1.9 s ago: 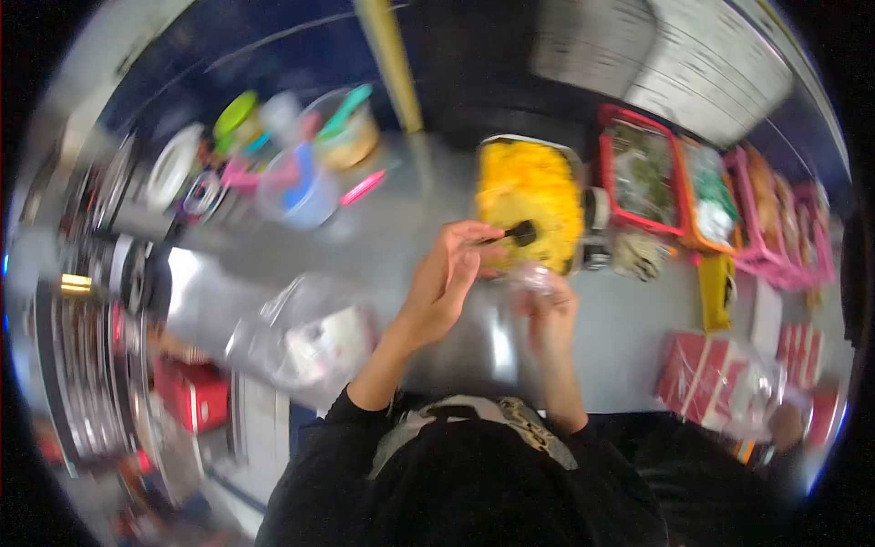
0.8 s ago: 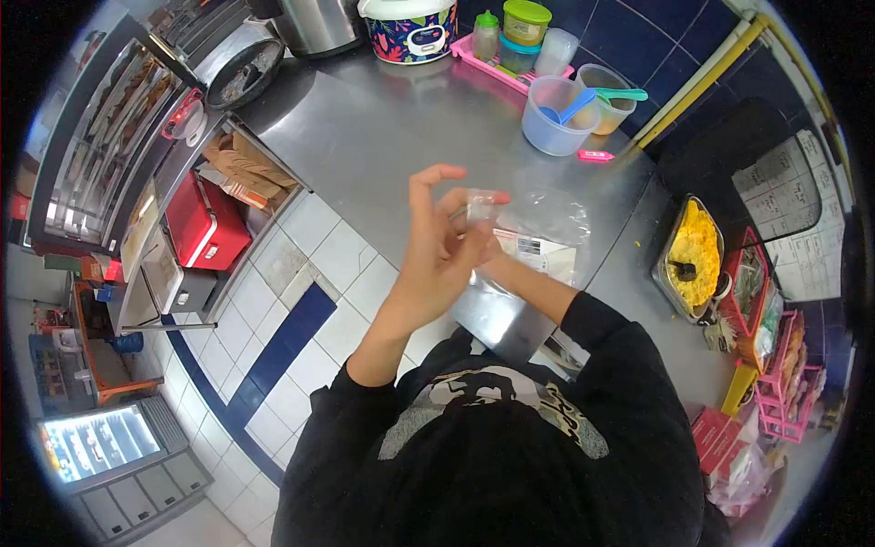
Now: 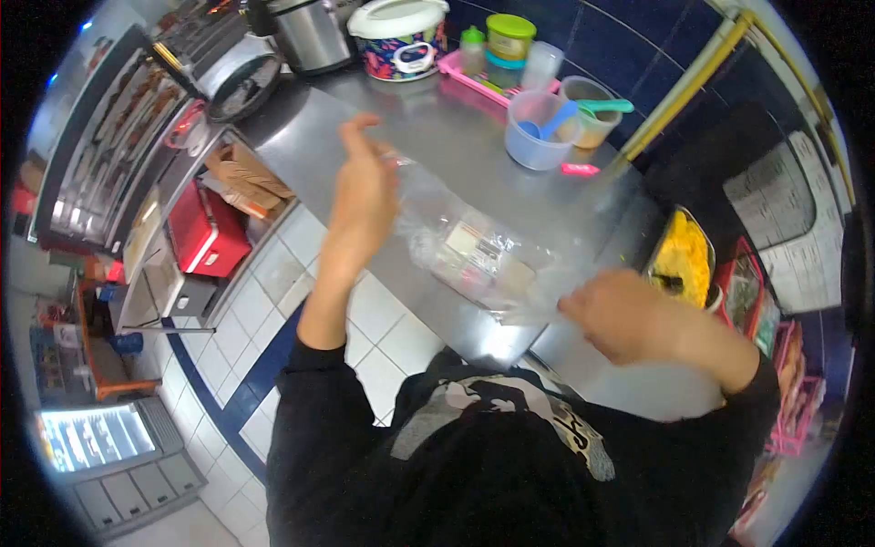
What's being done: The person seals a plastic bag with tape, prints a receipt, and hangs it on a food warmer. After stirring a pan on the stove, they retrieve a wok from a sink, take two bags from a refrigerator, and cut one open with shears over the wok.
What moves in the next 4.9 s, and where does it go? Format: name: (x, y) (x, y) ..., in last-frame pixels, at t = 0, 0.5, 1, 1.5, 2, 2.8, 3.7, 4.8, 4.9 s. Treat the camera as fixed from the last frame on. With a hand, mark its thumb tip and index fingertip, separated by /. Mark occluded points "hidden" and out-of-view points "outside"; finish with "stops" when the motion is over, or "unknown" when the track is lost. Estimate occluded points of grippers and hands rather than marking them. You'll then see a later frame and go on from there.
clear plastic bag with red and white food box: (476, 253) (449, 269) (461, 235) (643, 299) (669, 340) (671, 343) (691, 337) stops
left hand: (386, 166)/(376, 128) (471, 322)/(426, 228) (475, 218)/(466, 207) (581, 216)/(601, 228) (626, 338)/(625, 324) (609, 347)/(616, 343) (635, 335)/(634, 326) (633, 335)/(630, 326) (630, 334)/(627, 327)
right hand: (579, 326)/(575, 306) (473, 238)/(454, 166) (517, 328)/(531, 277) (585, 327)/(633, 293) (731, 347)/(733, 349) (737, 371)/(735, 373) (640, 351)/(649, 346) (630, 352)/(635, 347) (629, 353)/(634, 348)

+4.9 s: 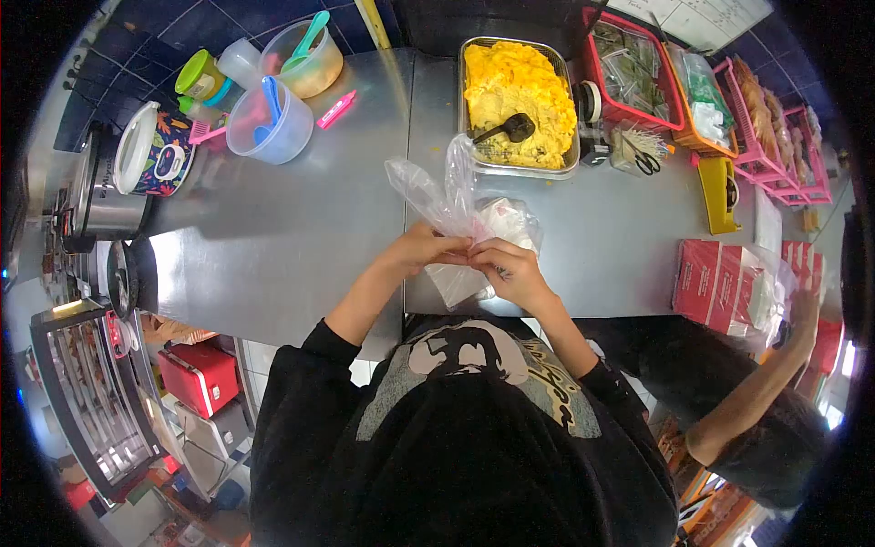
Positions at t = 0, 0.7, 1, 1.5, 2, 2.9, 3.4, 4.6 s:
clear plastic bag with red and white food box: (476, 239) (492, 225) (487, 202) (620, 94) stops
long printed paper receipt: hidden hidden hidden hidden hidden (792, 396) (705, 467) outside
left hand: (469, 243)/(471, 231) (480, 252)/(479, 237) (486, 256)/(483, 236) (588, 495)/(577, 499) (728, 465)/(735, 466) (767, 393)/(778, 384) (703, 463)/(700, 460) outside
right hand: (481, 266)/(477, 260) (498, 253)/(496, 255) (508, 258)/(507, 260) (552, 452)/(551, 450) (695, 490)/(694, 490) (780, 405)/(779, 412) (700, 478)/(711, 474) outside

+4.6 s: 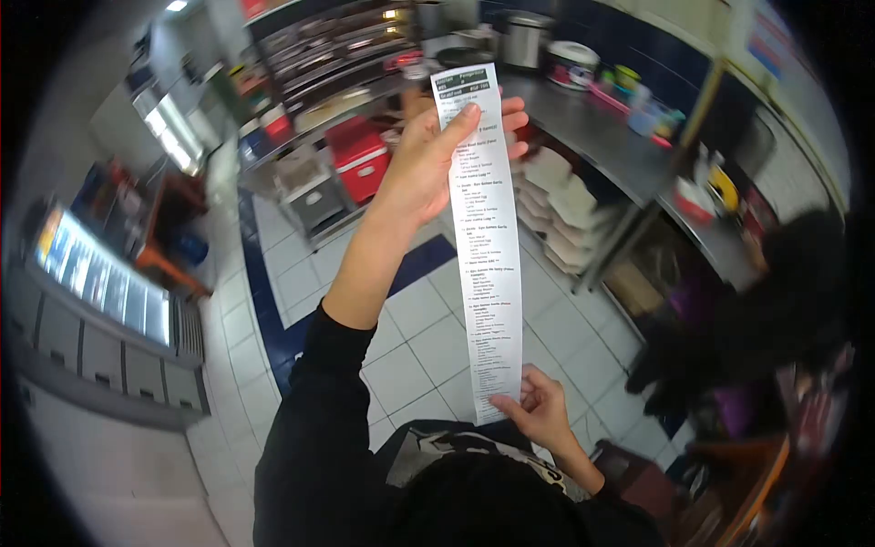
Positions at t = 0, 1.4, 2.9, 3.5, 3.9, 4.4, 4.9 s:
long printed paper receipt: (484, 243) (343, 33) (344, 18) (349, 12) hidden hidden hidden
left hand: (476, 97)/(497, 88) (350, 46)/(350, 41) (351, 66)/(355, 67) (227, 155)/(228, 154) (215, 250)/(216, 252) (211, 158)/(212, 156) (227, 128)/(227, 129)
right hand: (493, 394)/(494, 374) outside outside outside outside (281, 120)/(285, 118) (268, 104)/(269, 104)

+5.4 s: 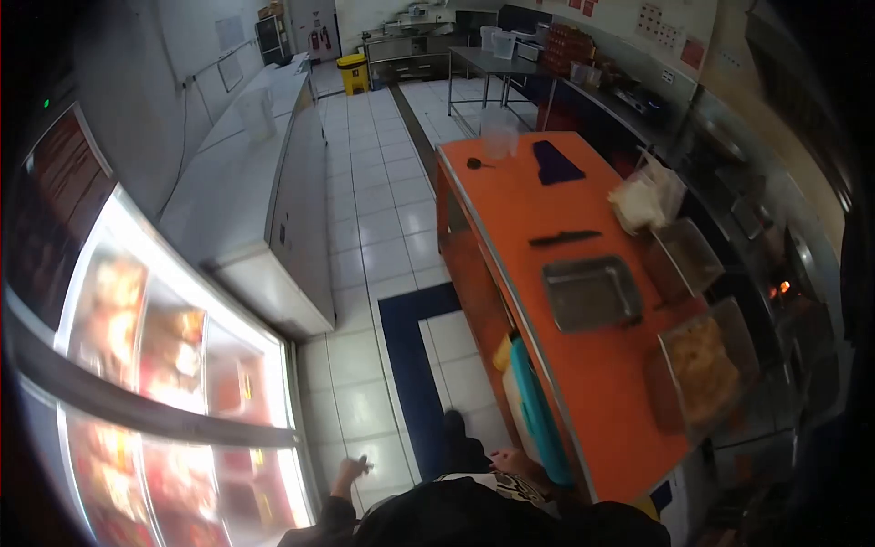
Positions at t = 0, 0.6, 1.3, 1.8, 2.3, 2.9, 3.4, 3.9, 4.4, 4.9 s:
small metal ladle: hidden hidden hidden (586, 70) (609, 80) (652, 76) (644, 72) (649, 77) (646, 75) (642, 69)
left hand: (365, 459)/(363, 470) (324, 259)/(320, 267) (386, 127)/(382, 130) (488, 110)/(485, 112) (595, 80)/(596, 81) (633, 101)/(633, 104) stops
right hand: (494, 458)/(494, 460) (407, 190)/(405, 188) (456, 100)/(458, 101) (562, 89)/(564, 89) (612, 100)/(614, 100) (659, 90)/(659, 91) (654, 90)/(654, 90) (658, 93)/(659, 94) (656, 93)/(656, 93) (654, 88)/(653, 87)

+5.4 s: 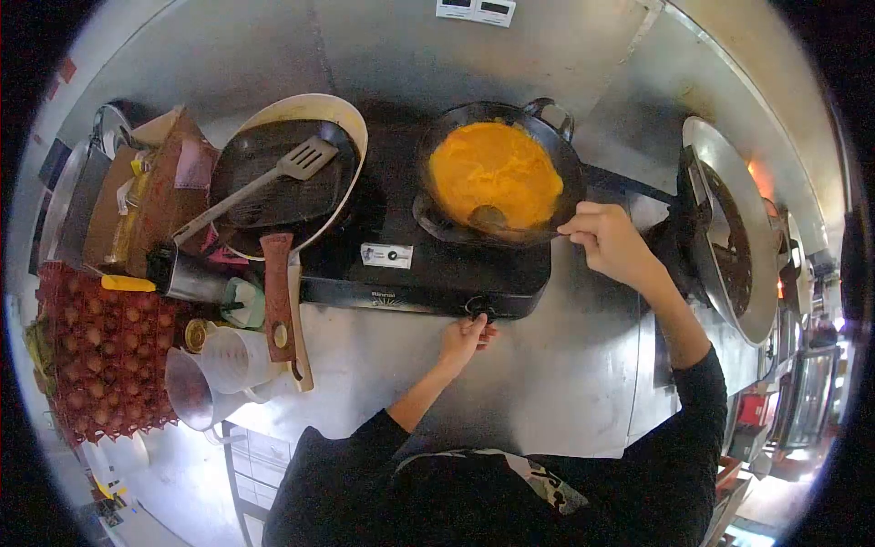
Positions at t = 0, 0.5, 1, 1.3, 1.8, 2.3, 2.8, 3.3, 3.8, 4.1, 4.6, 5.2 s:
small metal ladle: (511, 224) (515, 236) (513, 217) (497, 219) (499, 219) (500, 202) (517, 176) (472, 179) (513, 177) (493, 202) (491, 222) (495, 226)
right hand: (583, 240)/(571, 231) (595, 265)/(580, 251) (582, 238)/(574, 226) (565, 225)/(557, 223) (568, 224)/(560, 222) (555, 213)/(551, 206) (561, 191)/(558, 184) (533, 199)/(524, 190) (553, 193)/(555, 186) (547, 204)/(539, 199) (571, 233)/(557, 225) (573, 237)/(560, 229)

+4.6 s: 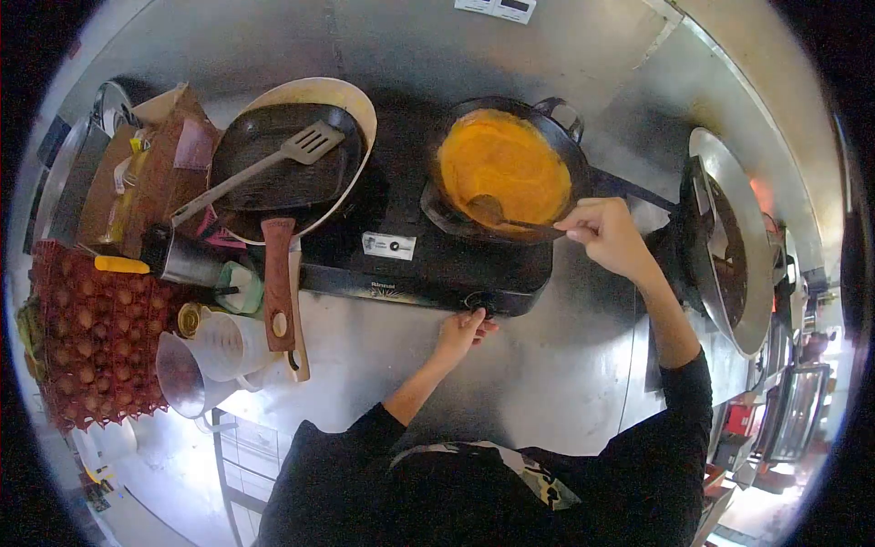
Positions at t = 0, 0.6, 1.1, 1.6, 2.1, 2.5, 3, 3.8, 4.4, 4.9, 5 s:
small metal ladle: (510, 219) (512, 220) (514, 215) (531, 163) (496, 187) (540, 177) (505, 206) (511, 216) (508, 167) (514, 204) (501, 194)
right hand: (578, 234)/(565, 226) (581, 239)/(569, 230) (568, 227)/(561, 218) (557, 189)/(560, 174) (541, 199)/(535, 197) (566, 189)/(570, 185) (559, 213)/(551, 206) (583, 234)/(572, 224) (541, 188)/(546, 177) (557, 205)/(549, 201) (544, 200)/(537, 196)

